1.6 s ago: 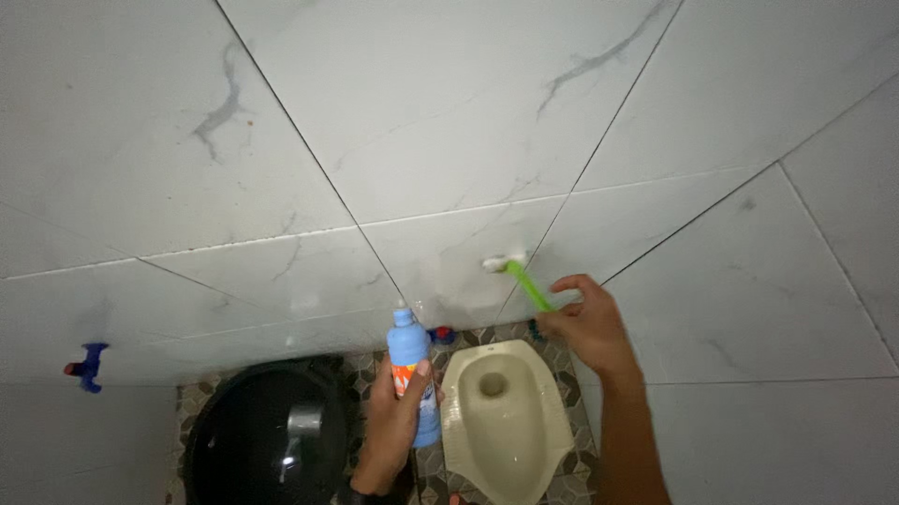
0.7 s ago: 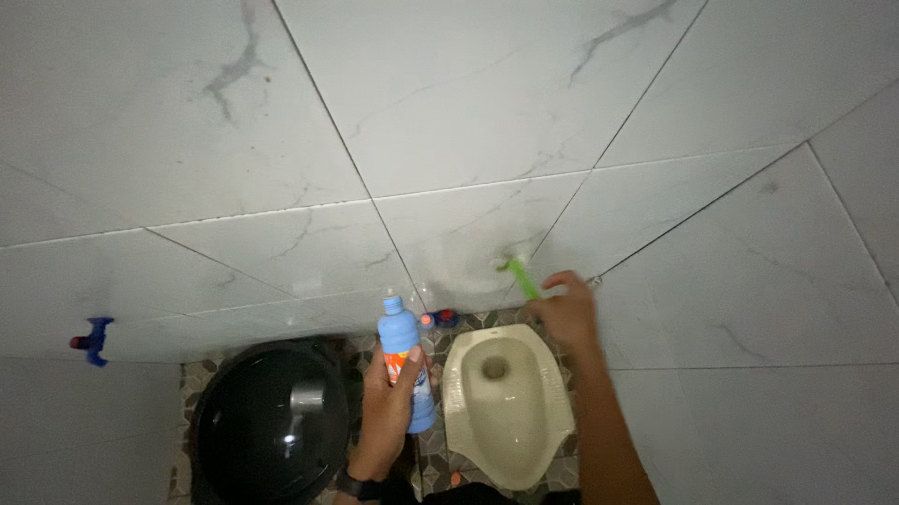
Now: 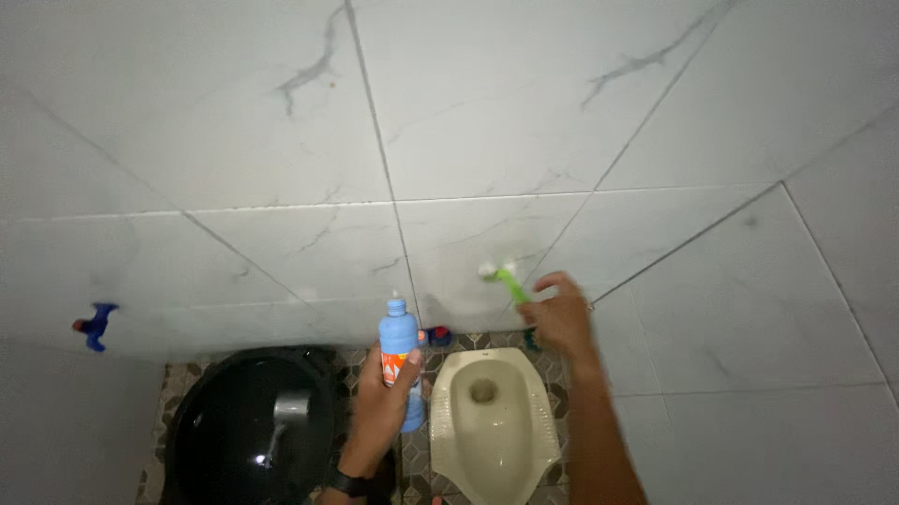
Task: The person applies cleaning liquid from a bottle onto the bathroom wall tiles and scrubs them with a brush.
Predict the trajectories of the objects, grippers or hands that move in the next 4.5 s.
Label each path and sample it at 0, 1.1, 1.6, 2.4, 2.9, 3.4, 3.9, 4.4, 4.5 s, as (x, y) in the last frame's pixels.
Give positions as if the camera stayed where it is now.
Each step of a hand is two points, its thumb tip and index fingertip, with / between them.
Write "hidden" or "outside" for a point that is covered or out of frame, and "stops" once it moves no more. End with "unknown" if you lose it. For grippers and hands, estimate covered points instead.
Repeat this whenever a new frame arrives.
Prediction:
light blue cleaner bottle: (400, 361) (391, 356) (420, 385) (431, 388) (414, 352) (410, 366) (440, 350) (444, 284) (446, 281)
green-handled scrub brush: (514, 288) (521, 288) (510, 305) (515, 298) (549, 267) (503, 303) (508, 294) (522, 303) (521, 309)
left hand: (416, 353)/(417, 336) (407, 352)/(403, 351) (437, 386)/(428, 363) (448, 382)/(447, 377) (423, 339)/(428, 343) (421, 355)/(424, 357) (462, 344)/(450, 327) (449, 295)/(446, 270) (446, 295)/(445, 273)
right hand: (523, 310)/(536, 294) (526, 312)/(543, 304) (514, 327)/(532, 317) (525, 311)/(540, 309) (566, 302)/(588, 305) (508, 321)/(520, 323) (516, 319)/(537, 321) (528, 343)/(548, 351) (520, 346)/(543, 358)

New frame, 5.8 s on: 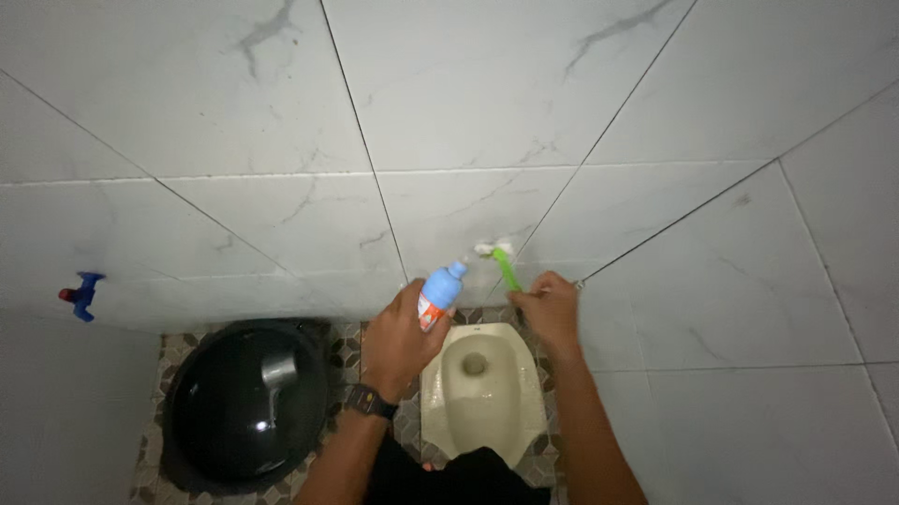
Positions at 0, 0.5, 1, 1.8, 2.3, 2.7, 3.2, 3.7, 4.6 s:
light blue cleaner bottle: (431, 307) (425, 333) (398, 338) (408, 358) (389, 373) (388, 377) (365, 385) (334, 369) (346, 351)
green-handled scrub brush: (507, 271) (492, 270) (551, 245) (554, 274) (553, 286) (507, 286) (518, 268) (498, 299) (540, 250)
left hand: (448, 313)/(425, 281) (450, 335)/(431, 305) (414, 332)/(408, 320) (418, 346)/(418, 343) (400, 358)/(401, 361) (399, 363)/(397, 361) (374, 371)/(375, 375) (346, 356)/(347, 354) (359, 339)/(361, 341)
right hand: (514, 298)/(531, 301) (499, 289)/(512, 288) (562, 283)/(589, 281) (566, 304)/(588, 298) (544, 320)/(551, 309) (505, 304)/(504, 298) (509, 315)/(527, 275) (487, 338)/(504, 293) (523, 301)/(540, 245)

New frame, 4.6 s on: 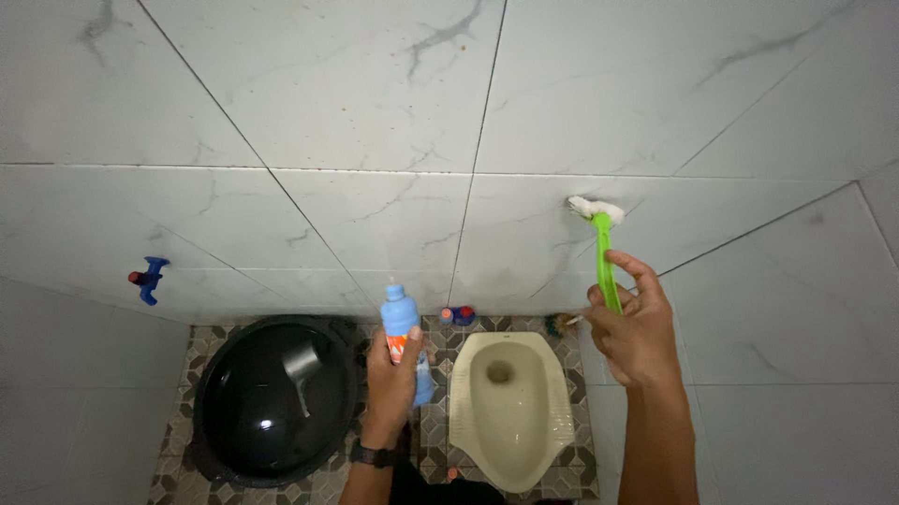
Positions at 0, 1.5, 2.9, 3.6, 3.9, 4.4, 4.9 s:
light blue cleaner bottle: (403, 341) (393, 363) (403, 370) (407, 390) (411, 383) (416, 387) (402, 384)
green-handled scrub brush: (604, 255) (532, 280) (533, 281) (513, 294) (546, 272) (529, 281) (525, 268)
left hand: (417, 330)/(417, 333) (404, 351)/(407, 351) (416, 361)/(419, 358) (421, 380)/(422, 376) (426, 371)/(427, 372) (427, 376)/(428, 372) (412, 371)/(416, 369)
right hand: (584, 305)/(604, 251) (526, 320)/(525, 302) (515, 322)/(532, 291) (499, 321)/(513, 296) (539, 312)/(538, 273) (521, 308)/(525, 283) (520, 293)/(530, 263)

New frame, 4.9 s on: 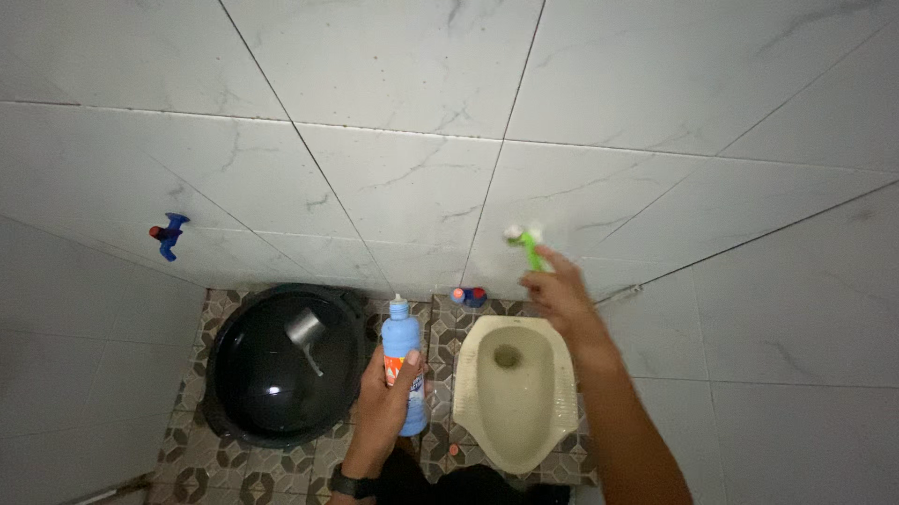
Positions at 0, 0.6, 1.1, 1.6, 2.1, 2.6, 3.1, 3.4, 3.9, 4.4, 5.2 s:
light blue cleaner bottle: (403, 366) (414, 350) (413, 350) (406, 345) (389, 317) (381, 332) (391, 336) (361, 346) (362, 357) (366, 366) (368, 368)
green-handled scrub brush: (532, 254) (541, 244) (509, 270) (479, 266) (515, 248) (481, 284) (472, 275) (486, 283) (495, 263) (492, 285) (485, 283)
left hand: (414, 353)/(417, 351) (426, 337)/(429, 338) (425, 336)/(426, 336) (417, 333)/(411, 324) (401, 305)/(396, 300) (398, 322)/(390, 317) (407, 329)/(401, 321) (377, 336)/(373, 332) (375, 347)/(374, 344) (379, 356)/(379, 354) (379, 357)/(381, 360)
right hand: (526, 280)/(538, 250) (537, 291)/(552, 240) (501, 307)/(515, 273) (469, 294)/(481, 265) (508, 299)/(524, 249) (469, 318)/(479, 281) (468, 320)/(481, 276) (473, 314)/(485, 285) (486, 307)/(506, 269) (484, 313)/(497, 289) (473, 315)/(492, 292)

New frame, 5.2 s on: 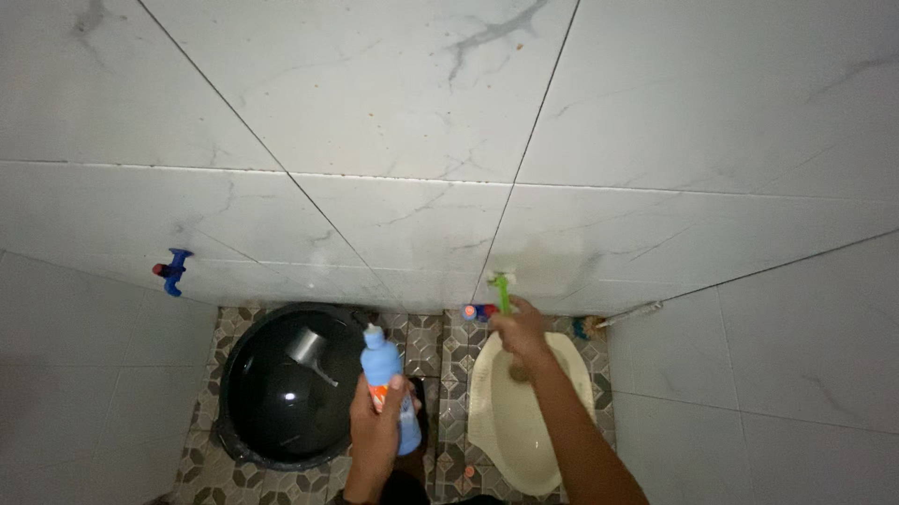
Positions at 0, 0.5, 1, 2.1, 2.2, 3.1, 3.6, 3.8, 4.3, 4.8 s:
light blue cleaner bottle: (386, 387) (373, 374) (393, 358) (410, 372) (418, 376) (406, 341) (393, 364) (401, 378) (417, 373) (417, 346)
green-handled scrub brush: (503, 293) (504, 285) (509, 282) (484, 292) (494, 291) (512, 293) (566, 296) (544, 308) (612, 289) (559, 283)
left hand: (398, 376)/(400, 378) (384, 360)/(387, 357) (402, 344)/(407, 345) (419, 360)/(422, 358) (431, 363)/(432, 361) (422, 331)/(421, 326) (406, 354)/(406, 354) (419, 370)/(414, 366) (433, 364)/(429, 359) (433, 343)/(427, 327)
right hand: (491, 327)/(510, 301) (497, 320)/(510, 282) (505, 324)/(519, 278) (466, 319)/(473, 288) (475, 318)/(480, 298) (499, 321)/(511, 293) (561, 341)/(575, 301) (532, 332)/(545, 304) (601, 340)/(613, 293) (562, 324)/(569, 294)

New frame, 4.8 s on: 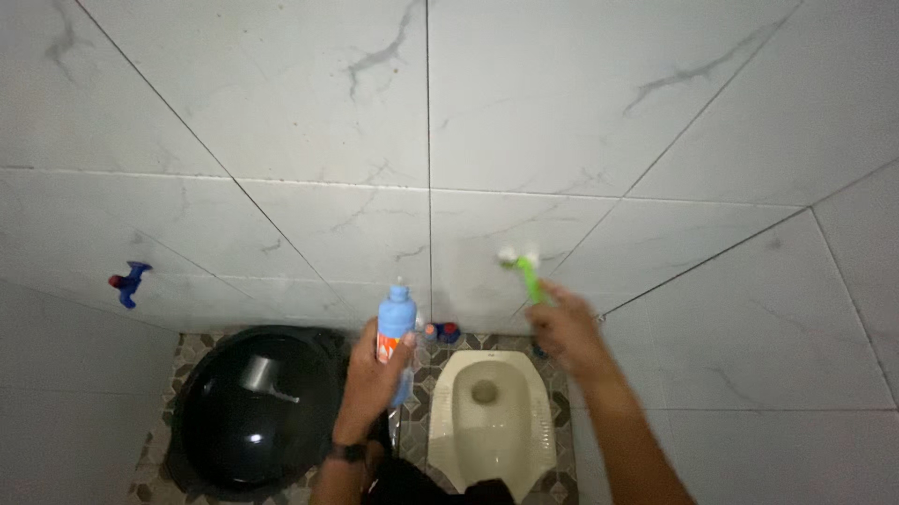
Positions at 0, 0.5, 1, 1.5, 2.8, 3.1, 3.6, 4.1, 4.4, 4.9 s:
light blue cleaner bottle: (396, 341) (386, 309) (377, 324) (407, 338) (435, 286) (416, 295) (414, 324) (413, 337) stops
green-handled scrub brush: (531, 279) (480, 267) (489, 297) (489, 300) (487, 304) (486, 298) (456, 301) (475, 289) (475, 295) (482, 299)
left hand: (411, 336)/(405, 323) (411, 316)/(397, 288) (398, 325)/(393, 303) (423, 338)/(422, 320) (452, 299)/(434, 273) (434, 309)/(415, 275) (434, 322)/(402, 293) (434, 335)/(411, 309) stops
right hand: (534, 317)/(542, 289) (473, 296)/(485, 271) (478, 317)/(489, 302) (473, 326)/(484, 312) (469, 331)/(478, 306) (473, 327)/(477, 297) (433, 323)/(441, 297) (455, 312)/(470, 284) (464, 324)/(463, 291) (469, 317)/(482, 286)

